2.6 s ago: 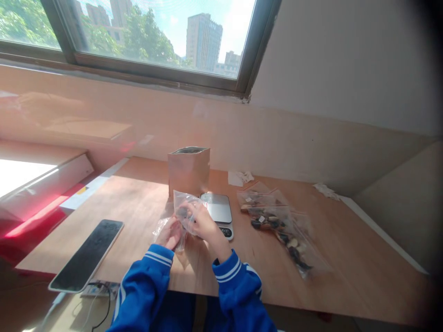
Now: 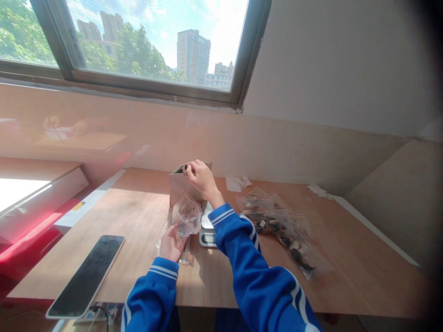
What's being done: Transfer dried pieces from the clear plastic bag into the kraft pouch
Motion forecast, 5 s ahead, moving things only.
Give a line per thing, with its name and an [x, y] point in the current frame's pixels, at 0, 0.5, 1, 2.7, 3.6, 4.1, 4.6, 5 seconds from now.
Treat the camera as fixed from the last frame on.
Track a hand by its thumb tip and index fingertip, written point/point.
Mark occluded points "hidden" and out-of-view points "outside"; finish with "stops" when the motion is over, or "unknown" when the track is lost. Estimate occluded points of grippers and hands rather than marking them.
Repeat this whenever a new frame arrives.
tan dried slice: hidden hidden hidden hidden hidden [189, 224] [199, 210] [196, 154]
right hand: [189, 167]/[186, 169] [191, 175]/[188, 179] [190, 174]/[188, 176] [185, 224]/[185, 215] [186, 223]/[187, 220] [187, 226]/[186, 220] [202, 211]/[202, 210] [199, 155]/[199, 154]

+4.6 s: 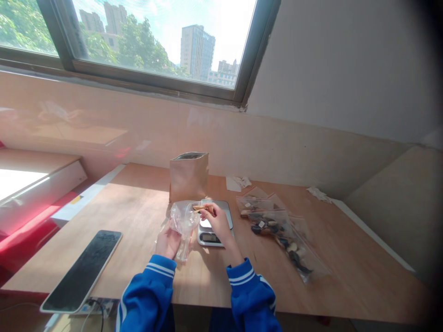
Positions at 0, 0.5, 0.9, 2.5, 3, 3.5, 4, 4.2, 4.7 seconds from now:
clear plastic zip bag: [184, 224] [180, 224] hidden [190, 222] [199, 226] [188, 228] [178, 232] stops
tan dried slice: [199, 208] [197, 151] [188, 155] hidden hidden hidden hidden hidden hidden
right hand: [201, 209]/[202, 209] [201, 153]/[201, 152] [192, 156]/[192, 156] [203, 197]/[201, 200] [211, 202]/[205, 200] [196, 245]/[193, 246] [211, 253]/[202, 255] [260, 260]/[249, 258] [286, 238]/[287, 227]

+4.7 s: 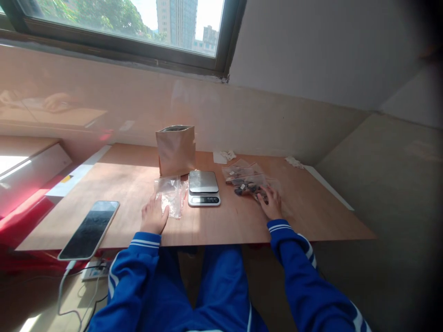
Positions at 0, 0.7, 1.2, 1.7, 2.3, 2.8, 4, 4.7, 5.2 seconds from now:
clear plastic zip bag: [170, 197] [173, 196] [175, 195] [179, 198] [168, 195] [165, 194] [163, 174] stops
clear zip bag of mixed dried pieces: [249, 187] [249, 187] [249, 187] [249, 187] [249, 187] [244, 187] [187, 198] [180, 201] [189, 194]
left hand: [167, 206]/[162, 194] [165, 205]/[162, 196] [163, 203]/[165, 192] [171, 209]/[172, 196] [164, 205]/[163, 193] [160, 209]/[165, 197] [188, 191]/[189, 199] [180, 191]/[179, 202] [152, 188]/[166, 199]
right hand: [260, 195]/[262, 187] [260, 198]/[259, 191] [259, 197]/[260, 189] [264, 197]/[265, 188] [256, 184]/[253, 175] [244, 178]/[242, 180] [190, 185]/[182, 185] [181, 197]/[181, 207] [210, 180]/[207, 190]

